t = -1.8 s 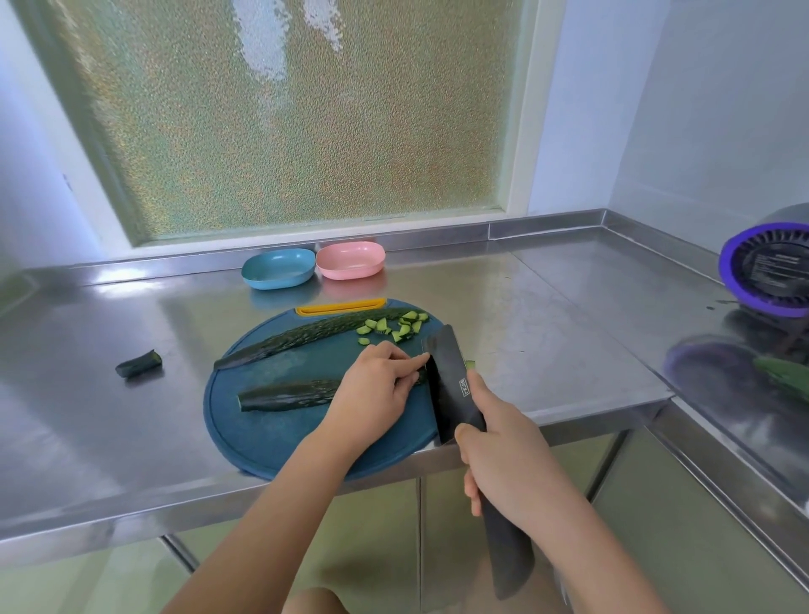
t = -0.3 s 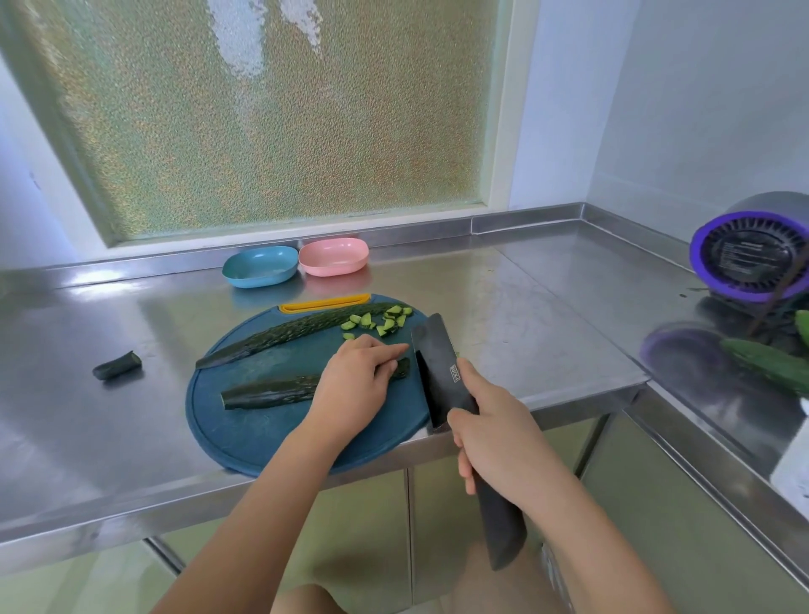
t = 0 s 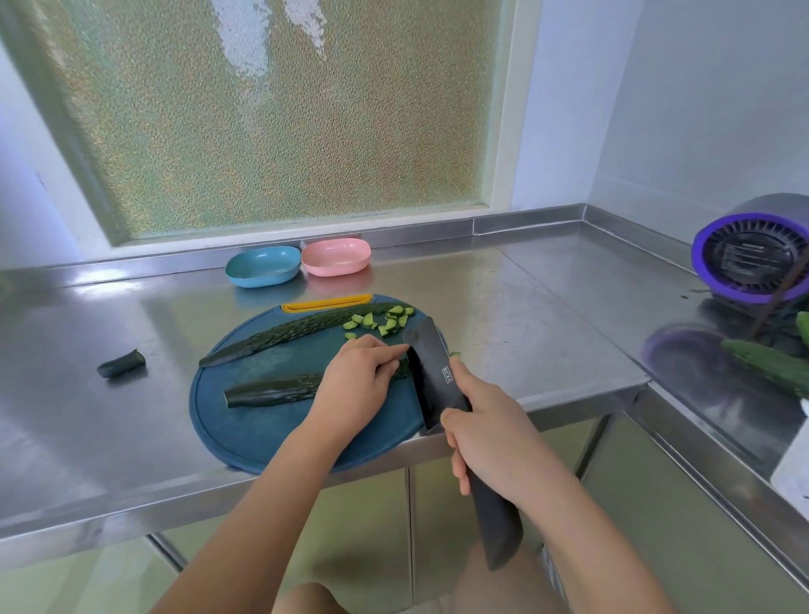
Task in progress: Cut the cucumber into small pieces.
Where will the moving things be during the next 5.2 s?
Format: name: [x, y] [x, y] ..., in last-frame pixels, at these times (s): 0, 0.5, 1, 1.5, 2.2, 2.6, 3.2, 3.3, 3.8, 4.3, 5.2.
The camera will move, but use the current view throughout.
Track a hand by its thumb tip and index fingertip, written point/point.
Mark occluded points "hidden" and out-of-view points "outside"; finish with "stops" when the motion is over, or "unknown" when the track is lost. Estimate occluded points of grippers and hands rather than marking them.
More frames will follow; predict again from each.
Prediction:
black kitchen knife: [455, 410] [439, 410] [443, 421] [444, 413] [435, 421] [444, 414] [433, 419] [432, 416] [430, 421] [432, 416] [418, 420]
right hand: [450, 415]/[442, 340] [438, 414]/[434, 341] [438, 420]/[438, 352] [441, 413]/[438, 346] [431, 422]/[435, 355] [438, 417]/[440, 346] [432, 419]/[430, 350] [431, 419]/[430, 350] [425, 422]/[430, 352] [425, 413]/[431, 349] [419, 423]/[424, 350]

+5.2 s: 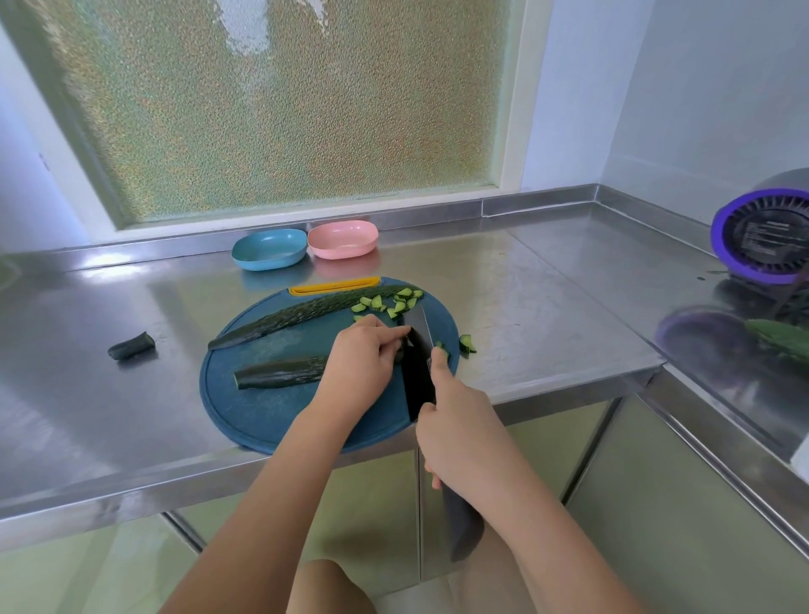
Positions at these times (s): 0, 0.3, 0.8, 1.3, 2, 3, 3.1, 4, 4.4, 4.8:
black kitchen knife: [430, 401] [441, 404] [453, 398] [467, 388] [465, 378] [460, 383] [458, 383] [436, 383] [453, 386] [447, 384]
shorter cucumber with trimmed end: [317, 368] [311, 370] [322, 383] [321, 386] stops
left hand: [393, 334]/[408, 319] [395, 348]/[400, 322] [401, 353]/[411, 328] [399, 345]/[404, 320] stops
right hand: [431, 404]/[436, 330] [441, 407]/[445, 337] [449, 398]/[443, 331] [458, 387]/[434, 323] [460, 380]/[433, 316] [452, 386]/[437, 319] [451, 388]/[432, 319] [441, 386]/[423, 317] [449, 385]/[435, 320] [443, 384]/[425, 317]

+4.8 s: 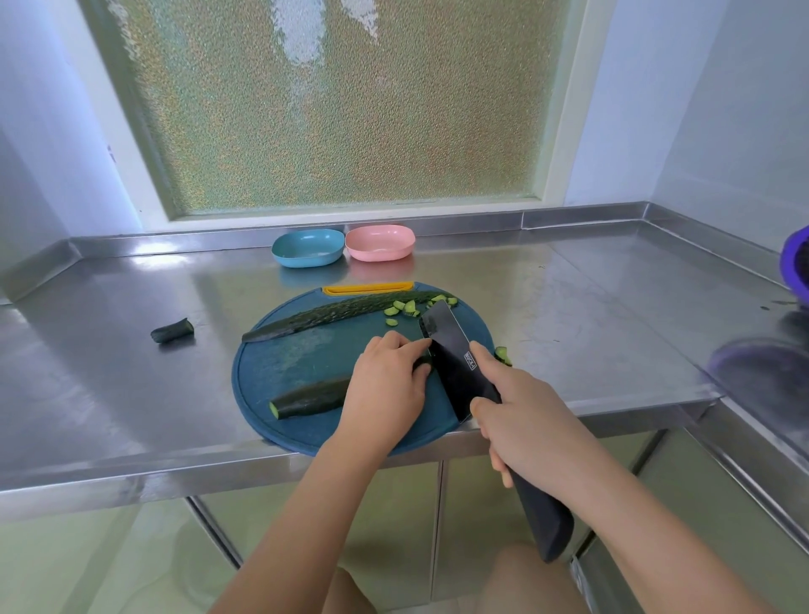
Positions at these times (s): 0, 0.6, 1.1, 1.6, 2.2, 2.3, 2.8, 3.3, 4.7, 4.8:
black kitchen knife: [482, 396] [458, 396] [483, 401] [478, 401] [477, 408] [479, 407] [478, 401] [460, 400] [470, 408] [467, 406]
left hand: [427, 352]/[431, 324] [424, 353]/[428, 327] [418, 351]/[429, 327] [418, 352]/[427, 330] [401, 349]/[416, 330] stops
right hand: [478, 396]/[463, 325] [463, 399]/[455, 327] [475, 401]/[465, 327] [473, 400]/[460, 329] [471, 407]/[464, 337] [473, 407]/[464, 335] [471, 403]/[457, 330] [453, 400]/[447, 334] [466, 406]/[455, 336] [464, 405]/[453, 335]

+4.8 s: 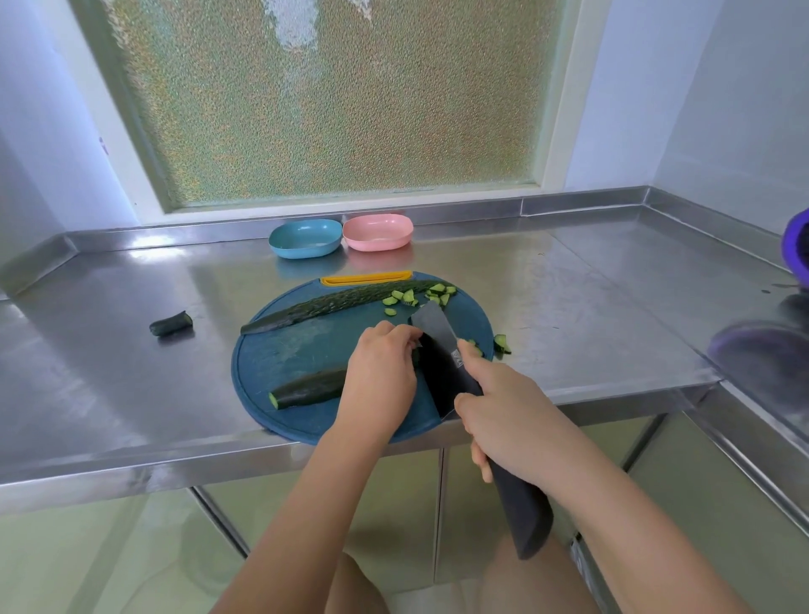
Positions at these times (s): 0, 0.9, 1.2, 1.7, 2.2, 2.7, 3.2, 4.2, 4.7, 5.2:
black kitchen knife: [466, 394] [470, 398] [469, 397] [456, 405] [455, 406] [459, 396] [462, 393] [441, 387] [462, 390] [453, 389]
left hand: [403, 335]/[417, 322] [403, 335]/[415, 324] [403, 334]/[415, 324] [400, 333]/[412, 323] [390, 358]/[388, 339] [391, 356]/[386, 352] stops
right hand: [464, 393]/[451, 323] [460, 400]/[451, 326] [459, 398]/[450, 327] [449, 404]/[443, 332] [451, 406]/[448, 335] [454, 400]/[444, 325] [456, 392]/[447, 324] [437, 387]/[431, 320] [455, 393]/[444, 320] [449, 388]/[437, 320]

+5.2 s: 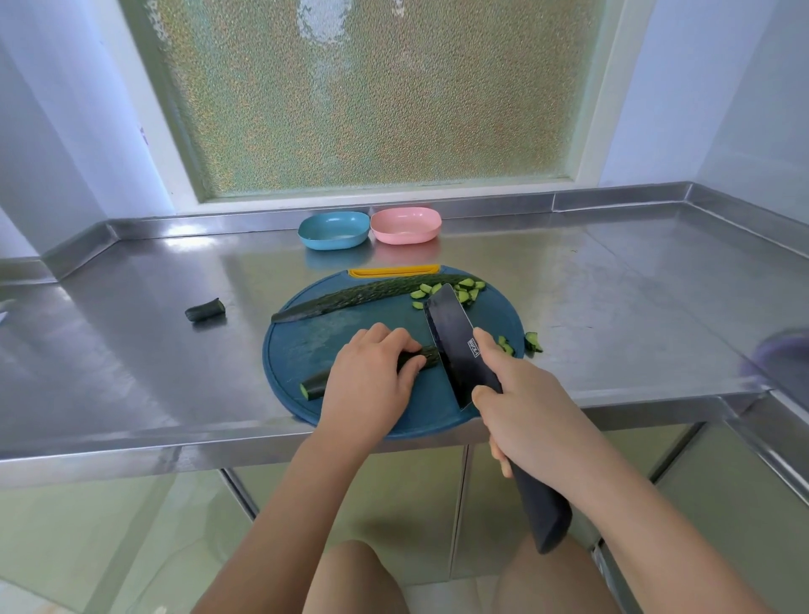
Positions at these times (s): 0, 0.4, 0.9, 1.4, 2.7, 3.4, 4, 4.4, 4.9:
black kitchen knife: [484, 385] [469, 387] [486, 392] [479, 389] [482, 389] [469, 399] [479, 388] [467, 388] [481, 393]
right hand: [480, 384]/[468, 315] [465, 383]/[462, 317] [480, 390]/[470, 318] [474, 386]/[468, 315] [477, 387]/[466, 314] [462, 396]/[459, 323] [468, 389]/[459, 317] [458, 386]/[451, 313] [474, 389]/[460, 320]

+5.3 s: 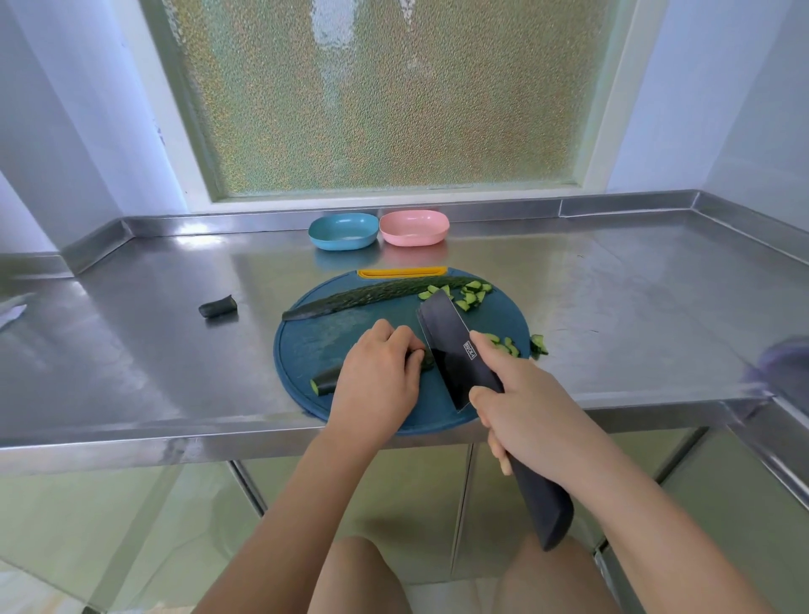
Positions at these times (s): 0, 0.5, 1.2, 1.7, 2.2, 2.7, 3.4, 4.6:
black kitchen knife: [484, 386] [464, 383] [486, 393] [479, 392] [483, 400] [478, 392] stops

